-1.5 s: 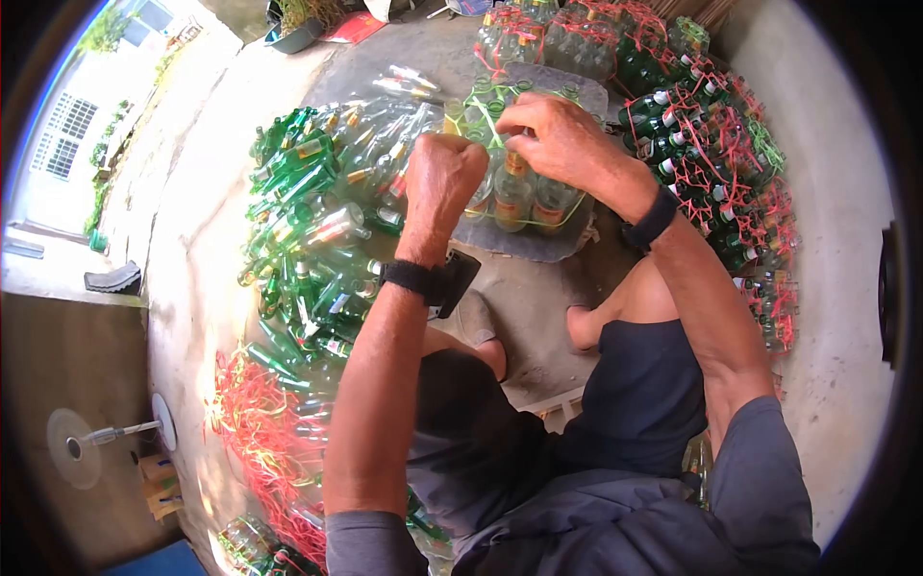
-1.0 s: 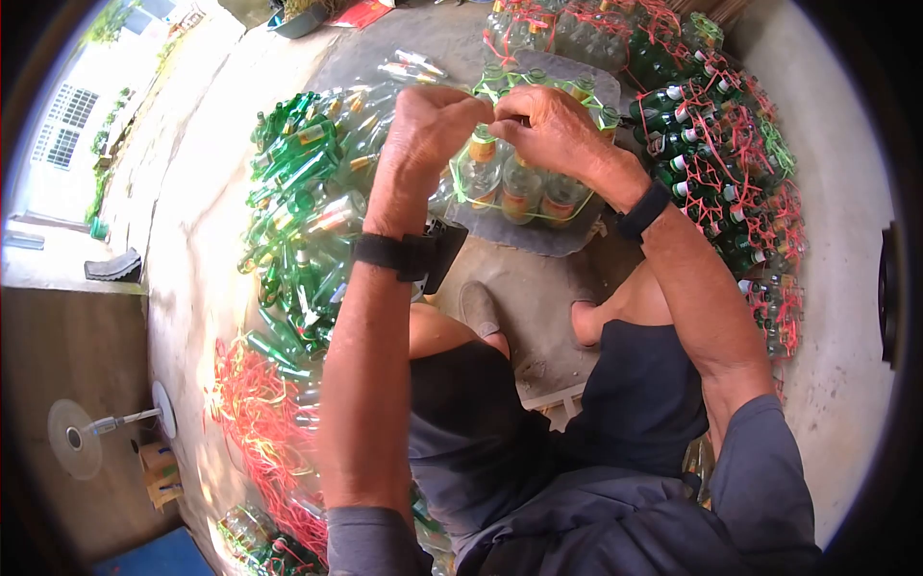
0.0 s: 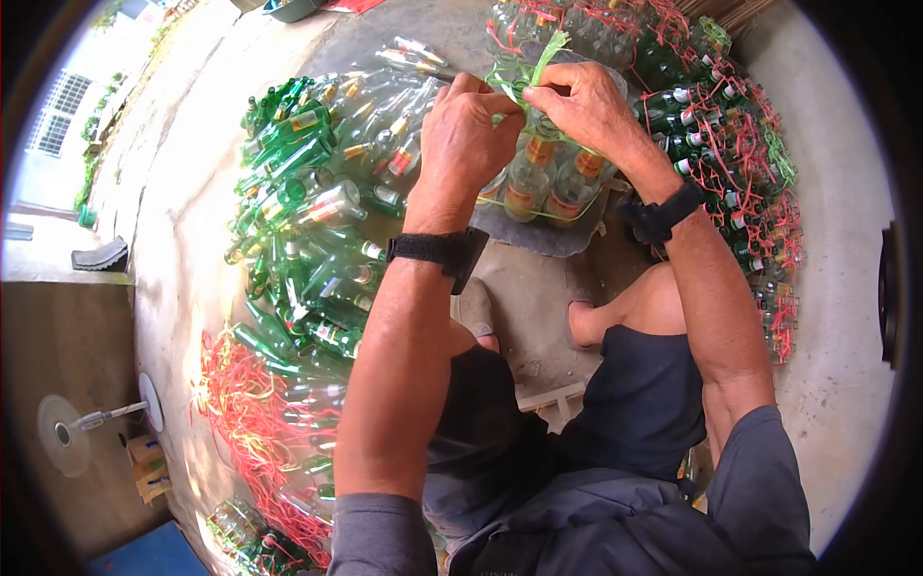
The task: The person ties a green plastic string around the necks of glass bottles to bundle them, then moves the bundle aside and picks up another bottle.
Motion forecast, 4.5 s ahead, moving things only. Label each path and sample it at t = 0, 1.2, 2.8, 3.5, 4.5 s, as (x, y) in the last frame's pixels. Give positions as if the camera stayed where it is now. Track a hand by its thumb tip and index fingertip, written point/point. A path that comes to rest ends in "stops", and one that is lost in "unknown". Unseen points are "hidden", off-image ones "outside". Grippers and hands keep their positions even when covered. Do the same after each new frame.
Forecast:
right hand: (528, 91)/(544, 94) (565, 74)/(580, 85) (545, 97)/(544, 95) (549, 96)/(552, 92) (625, 75)/(615, 65)

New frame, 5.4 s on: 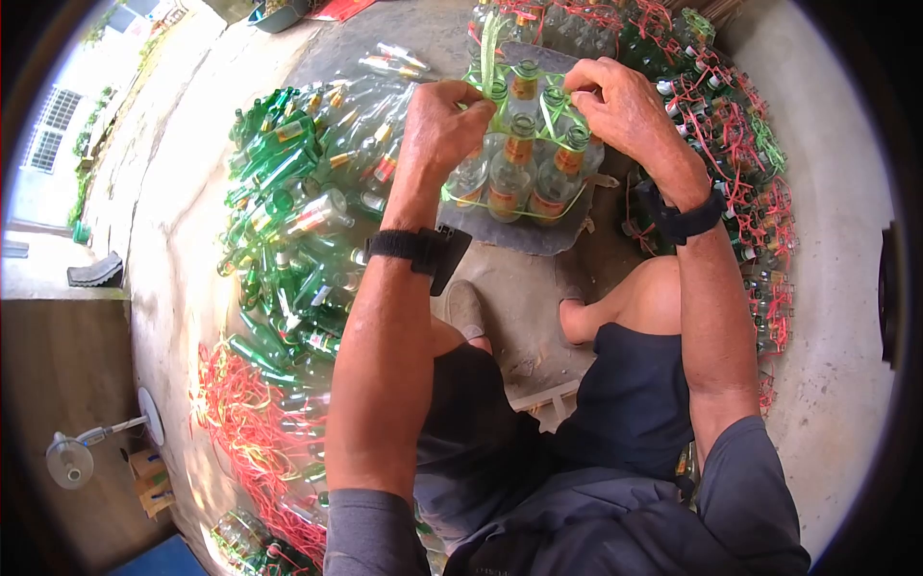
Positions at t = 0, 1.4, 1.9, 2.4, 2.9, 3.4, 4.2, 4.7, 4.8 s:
left hand: (494, 104)/(487, 109) (489, 89)/(483, 95) (498, 89)/(490, 89) (448, 79)/(449, 70) (459, 92)/(473, 84) (457, 98)/(469, 90) (461, 94)/(470, 80) (467, 89)/(472, 75) (468, 89)/(472, 75)
right hand: (584, 91)/(576, 82) (501, 133)/(491, 76) (492, 103)/(503, 96) (499, 93)/(521, 94) (504, 91)/(521, 95) (514, 96)/(526, 101) (509, 91)/(526, 107) stops

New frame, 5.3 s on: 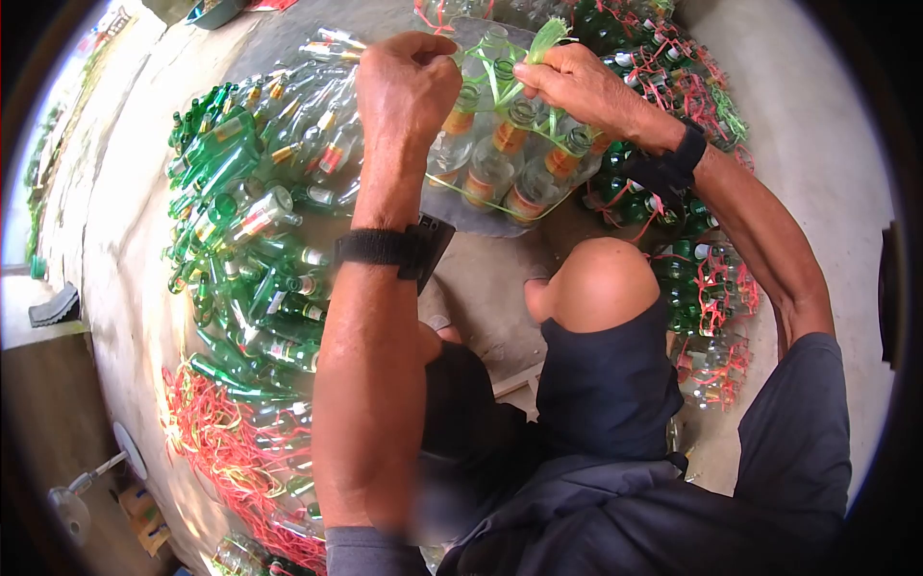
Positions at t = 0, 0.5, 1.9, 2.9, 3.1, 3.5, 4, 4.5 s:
bundle of clear glass bottles tied with green string: (508, 141) (578, 166) (722, 348) (689, 395) (682, 391) (683, 380) (674, 376) (673, 379)
left hand: (434, 62)/(442, 45) (468, 64)/(480, 47) (514, 88)/(516, 72) (519, 106)/(524, 92) (516, 109)/(521, 94) (513, 116)/(518, 103) (516, 125)/(521, 111) (514, 124)/(519, 113)
right hand: (517, 69)/(537, 91) (591, 95)/(608, 123) (766, 334)/(756, 355) (723, 391)/(716, 409) (717, 388)/(714, 407) (710, 379)/(708, 397) (698, 374)/(698, 394) (697, 379)/(699, 398)

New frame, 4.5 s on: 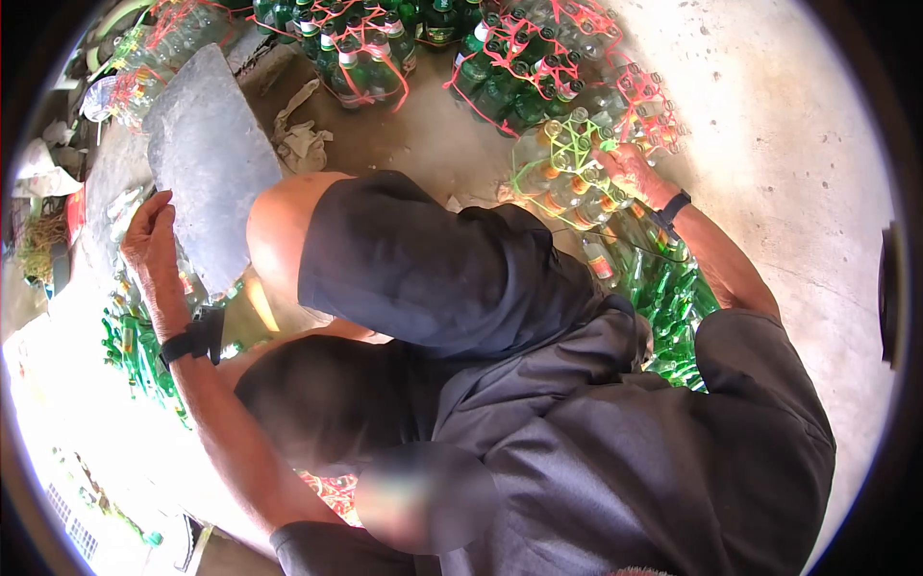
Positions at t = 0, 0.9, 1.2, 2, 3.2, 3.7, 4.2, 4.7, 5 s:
left hand: (166, 208)/(165, 193) (173, 202)/(171, 188) (173, 206)/(171, 191) (178, 206)/(177, 190) (189, 208)/(193, 192) (195, 208)/(198, 193) stops
right hand: (594, 153)/(616, 171) (597, 162)/(614, 176) (597, 158)/(612, 173) (603, 159)/(607, 152) (606, 156)/(609, 151) (605, 157)/(607, 151) (607, 160)/(608, 153) (605, 157)/(609, 151) (605, 154)/(616, 149)

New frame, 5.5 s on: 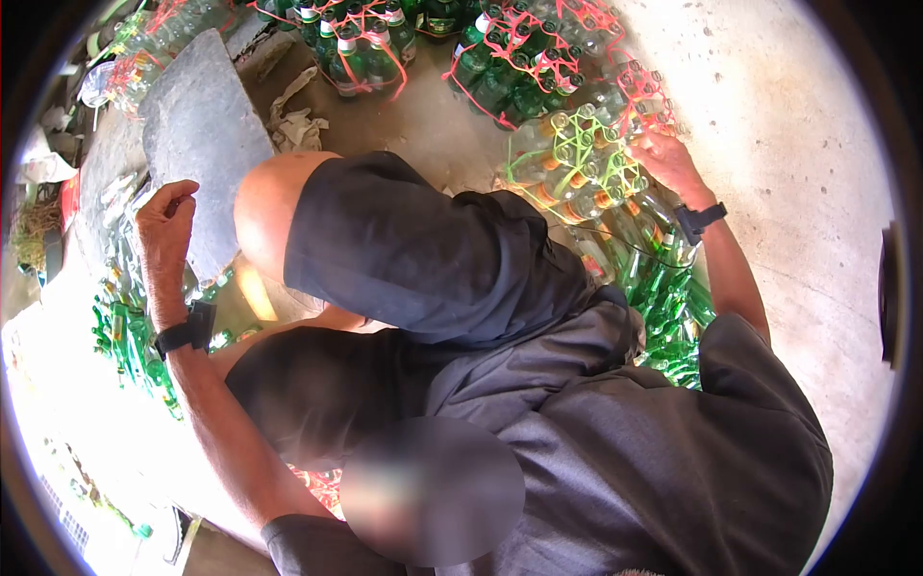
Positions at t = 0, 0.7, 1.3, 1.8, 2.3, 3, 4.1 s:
left hand: (187, 198)/(191, 183) (188, 204)/(192, 188) (151, 230)/(152, 214) (117, 272)/(114, 255) (137, 282)/(136, 266) (148, 273)/(149, 258) (154, 270)/(156, 254)
right hand: (628, 150)/(643, 158) (600, 264)/(601, 249) (585, 262)/(598, 245) (582, 260)/(594, 243) (588, 263)/(597, 245) (589, 279)/(597, 276) (587, 279)/(599, 275)

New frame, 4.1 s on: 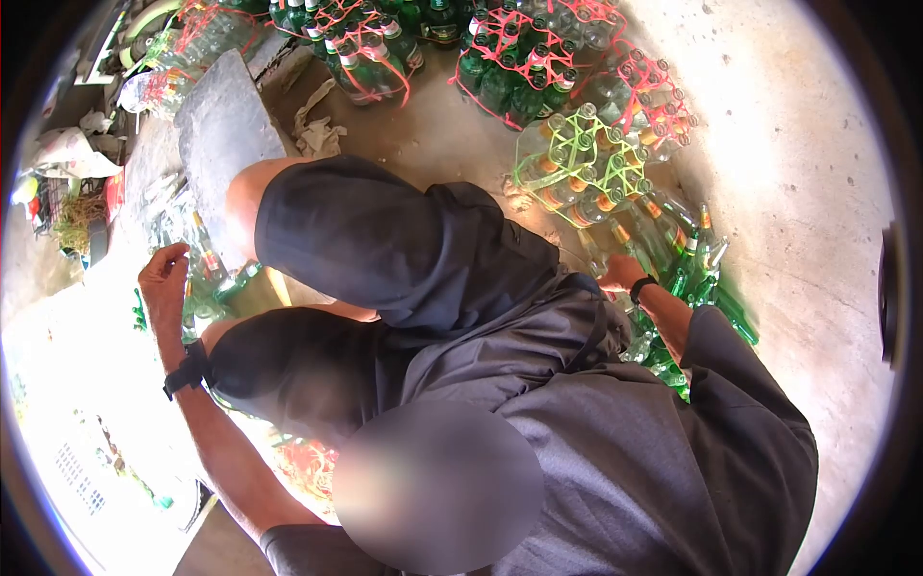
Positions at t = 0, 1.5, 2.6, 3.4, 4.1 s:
left hand: (181, 259)/(183, 246) (186, 257)/(192, 244) (187, 265)/(192, 254) (188, 272)/(194, 261) (190, 276)/(195, 266)
right hand: (599, 284)/(613, 279) (612, 293)/(624, 276) (657, 202)/(664, 188) (611, 168)/(609, 138) (608, 159)/(611, 144)

